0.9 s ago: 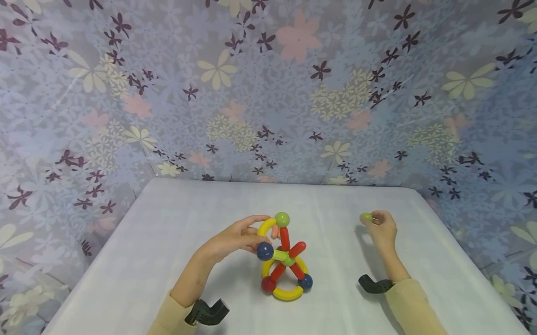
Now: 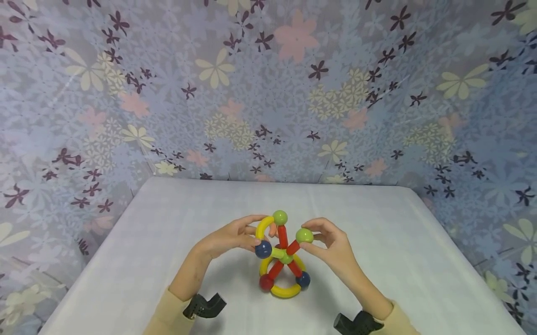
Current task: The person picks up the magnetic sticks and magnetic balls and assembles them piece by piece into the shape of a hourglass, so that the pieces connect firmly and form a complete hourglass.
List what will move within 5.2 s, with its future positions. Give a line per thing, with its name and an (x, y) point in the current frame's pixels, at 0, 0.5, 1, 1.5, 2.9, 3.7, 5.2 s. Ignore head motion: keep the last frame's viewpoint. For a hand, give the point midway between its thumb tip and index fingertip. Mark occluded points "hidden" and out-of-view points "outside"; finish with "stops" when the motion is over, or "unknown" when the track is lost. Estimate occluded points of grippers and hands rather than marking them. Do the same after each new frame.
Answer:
peach curved magnetic stick: hidden hidden hidden hidden (301, 213) (297, 219) (290, 222)
right hand: (308, 234) (311, 213) (286, 223) (289, 217) (303, 203) (295, 212) (288, 212)

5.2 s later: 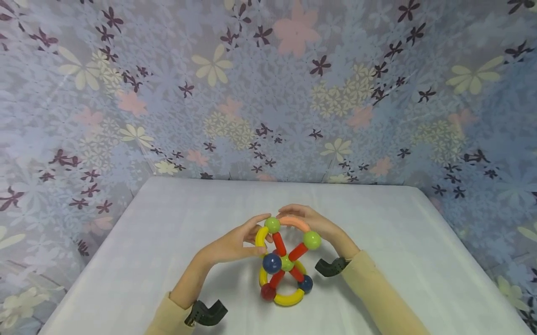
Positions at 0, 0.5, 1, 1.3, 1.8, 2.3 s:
peach curved magnetic stick: hidden hidden hidden hidden (340, 250) (319, 265)
left hand: (277, 231) (274, 236) (270, 239) (276, 242) (279, 246) (279, 247)
right hand: (289, 214) (277, 226) (293, 220) (311, 225) (343, 238) (323, 248)

